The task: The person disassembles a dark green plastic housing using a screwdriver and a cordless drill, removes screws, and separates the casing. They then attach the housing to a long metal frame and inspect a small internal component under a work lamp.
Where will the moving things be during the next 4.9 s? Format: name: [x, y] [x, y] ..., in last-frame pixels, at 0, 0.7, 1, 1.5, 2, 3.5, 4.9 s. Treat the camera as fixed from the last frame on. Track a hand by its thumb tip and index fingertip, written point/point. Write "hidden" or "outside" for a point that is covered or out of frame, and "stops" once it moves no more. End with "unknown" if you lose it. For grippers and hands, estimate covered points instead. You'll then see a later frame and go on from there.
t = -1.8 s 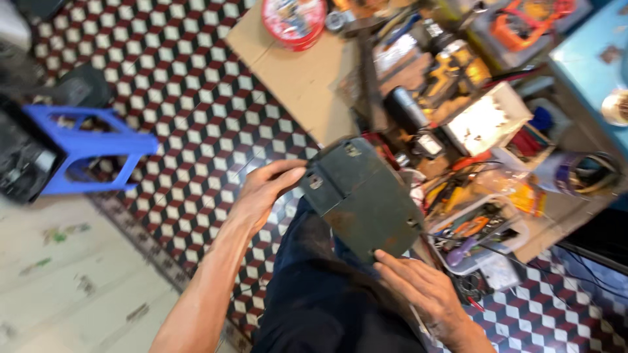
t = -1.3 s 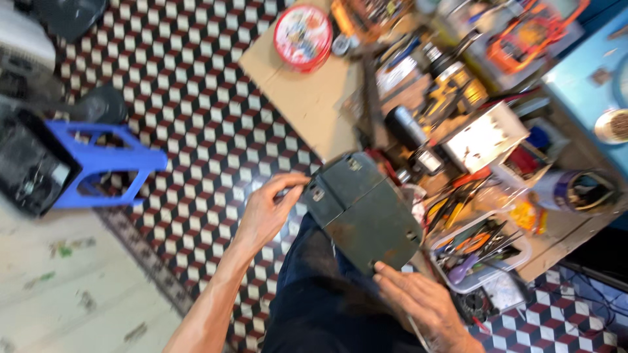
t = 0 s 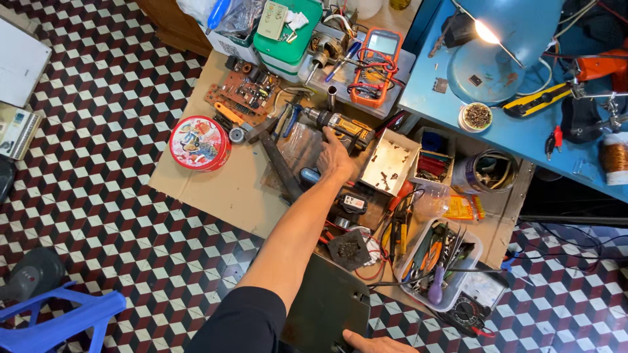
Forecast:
dark green plastic housing: [329, 309] [317, 284] [309, 302] [294, 295] [307, 303] [318, 299] [320, 295]
yellow and black cordless drill: [341, 135] [318, 144] [220, 212] [64, 300] [116, 308] [141, 308] [142, 293]
left hand: [340, 139]/[324, 135] [317, 172]/[308, 132] [236, 210]/[237, 206] [86, 309]/[96, 303] [120, 322]/[120, 332] [138, 328]/[148, 331] [139, 322]/[144, 321]
right hand: [367, 347]/[351, 329] outside/[358, 340] outside outside outside outside outside

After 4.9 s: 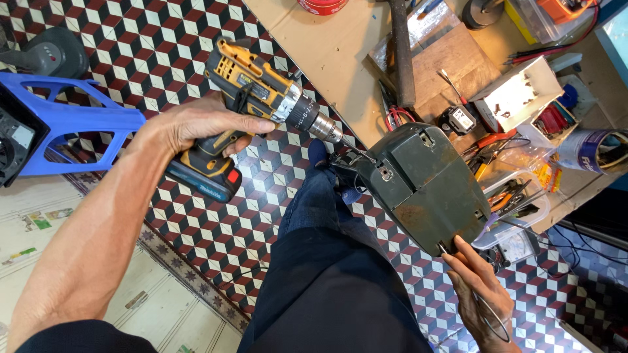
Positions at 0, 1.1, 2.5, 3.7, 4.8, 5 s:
yellow and black cordless drill: [238, 110] [254, 89] [259, 90] [263, 82] [259, 89] [254, 91]
loop of grey wire: [491, 316] [492, 317] [484, 310] [468, 308] [465, 305] [468, 299]
left hand: [267, 131]/[259, 136] [273, 117]/[278, 114] [274, 115]/[278, 112] [282, 113]/[282, 114] [276, 113]/[276, 118] [273, 114]/[268, 118]
right hand: [449, 273]/[445, 258] [450, 275]/[447, 259] [447, 267]/[443, 254] [434, 268]/[431, 253] [433, 262]/[431, 249] [436, 257]/[439, 243]

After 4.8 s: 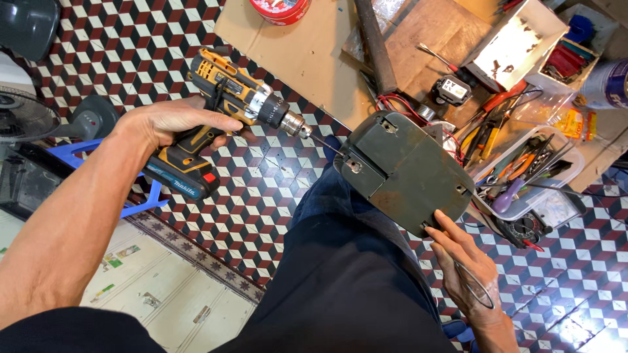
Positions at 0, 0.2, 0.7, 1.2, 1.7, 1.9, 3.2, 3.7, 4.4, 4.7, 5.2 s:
dark green plastic housing: [404, 173] [404, 171] [415, 171] [423, 177] [427, 178] [427, 177] [417, 174] [401, 167] [406, 166] [405, 163] [409, 161]
yellow and black cordless drill: [221, 110] [218, 113] [227, 96] [245, 97] [247, 98] [241, 87] [308, 41] stops
loop of grey wire: [475, 284] [476, 277] [501, 278] [487, 201] [478, 196] [480, 193] [488, 182] [482, 171] [477, 175] [478, 170] [482, 164]
left hand: [240, 129]/[247, 132] [238, 130]/[241, 134] [245, 116]/[241, 111] [260, 112]/[250, 110] [269, 111]/[263, 109] [265, 98]/[255, 97] [335, 161]/[339, 147] [359, 193]/[340, 157] [359, 183]/[347, 153] [358, 180]/[346, 152] [359, 173]/[339, 141]
right hand: [435, 244]/[430, 230] [436, 238]/[435, 222] [469, 240]/[461, 232] [481, 208]/[498, 187] [474, 205]/[492, 187] [476, 203]/[492, 186] [476, 195]/[473, 191] [473, 189]/[461, 190] [467, 191]/[466, 183] [466, 185]/[469, 174] [466, 179]/[467, 169]

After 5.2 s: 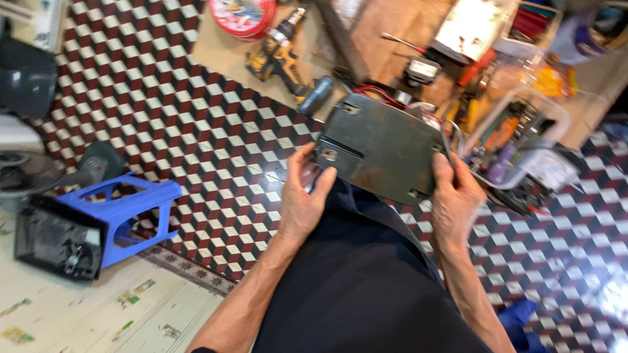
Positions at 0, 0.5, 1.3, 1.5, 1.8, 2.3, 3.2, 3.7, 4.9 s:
dark green plastic housing: [381, 149] [374, 148] [384, 140] [385, 140] [381, 143] [363, 135] [360, 145] [350, 148] [348, 147]
loop of grey wire: [452, 139] [449, 141] [474, 190] [476, 180] [520, 163] hidden hidden hidden hidden
purple-handled screwdriver: [504, 159] [504, 159] [504, 159] [504, 159] hidden hidden [555, 203] [486, 208] [457, 189]
left hand: [333, 170]/[312, 143] [352, 159]/[314, 127] [366, 152]/[328, 122] [365, 151]/[325, 120] [362, 148]/[328, 135] [377, 148]/[357, 144] [381, 158]/[352, 151] [370, 159]/[352, 150] [372, 159]/[348, 152]
right hand: [439, 156]/[441, 146] [447, 167]/[437, 157] [466, 214]/[446, 196] [461, 207]/[444, 193] [510, 182]/[493, 177] [498, 153]/[510, 147] [557, 208]/[532, 186] [492, 221]/[480, 198] [474, 199]/[460, 186]

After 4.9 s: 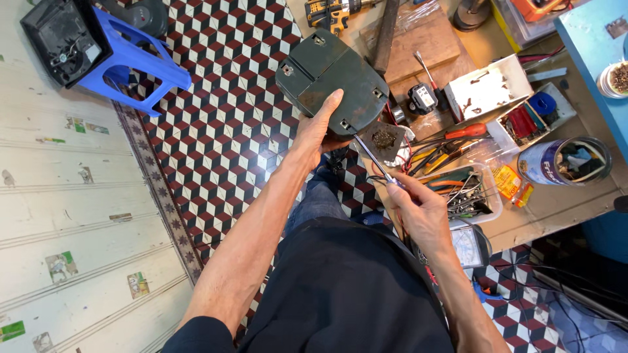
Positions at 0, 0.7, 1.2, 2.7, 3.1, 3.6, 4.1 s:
purple-handled screwdriver: [387, 176] [392, 178] [379, 182] [345, 182] [346, 180] [353, 202] [351, 191]
left hand: [339, 93]/[331, 98] [346, 100]/[299, 78] [342, 99]/[272, 67] [311, 60]/[280, 56] [307, 60]/[280, 57] [310, 60]/[279, 56] [313, 60]/[280, 56]
right hand: [392, 187]/[390, 175] [393, 188]/[395, 171] [379, 193]/[384, 174] [353, 209]/[357, 184] [355, 209]/[356, 182] [361, 209]/[355, 196] [356, 209]/[360, 186]

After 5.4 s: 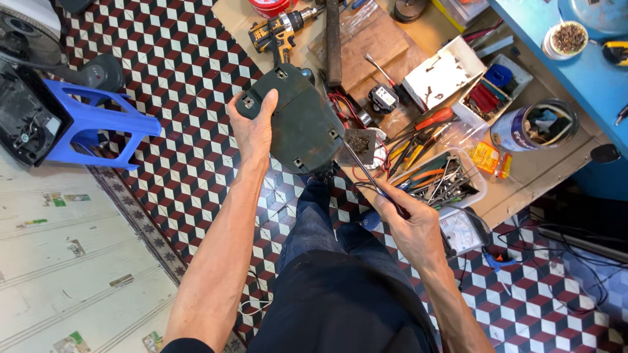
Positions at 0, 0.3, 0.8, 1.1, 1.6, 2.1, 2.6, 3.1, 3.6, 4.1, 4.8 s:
dark green plastic housing: [291, 119] [290, 118] [292, 118] [291, 121] [298, 124] [300, 125] [301, 128] [302, 131] [303, 134] [298, 123] [300, 120]
purple-handled screwdriver: [379, 190] [377, 189] [375, 180] [375, 187] [379, 190] [380, 192] [381, 193] [384, 190] [381, 192] [387, 193] [349, 205]
left hand: [273, 94]/[245, 93] [272, 94]/[244, 93] [273, 96]/[244, 93] [272, 98]/[244, 95] [278, 101]/[247, 97] [280, 104]/[248, 100] [281, 105]/[248, 102] [284, 111]/[249, 108] [283, 112]/[249, 109] [277, 108]/[242, 109] [278, 107]/[241, 109]
right hand: [379, 201]/[378, 183] [376, 199]/[375, 180] [377, 193]/[374, 170] [379, 191]/[371, 180] [379, 195]/[381, 188] [380, 195]/[375, 192] [382, 194]/[373, 193] [379, 193]/[377, 189] [379, 192]/[371, 199] [382, 201]/[382, 197] [350, 213]/[349, 199]

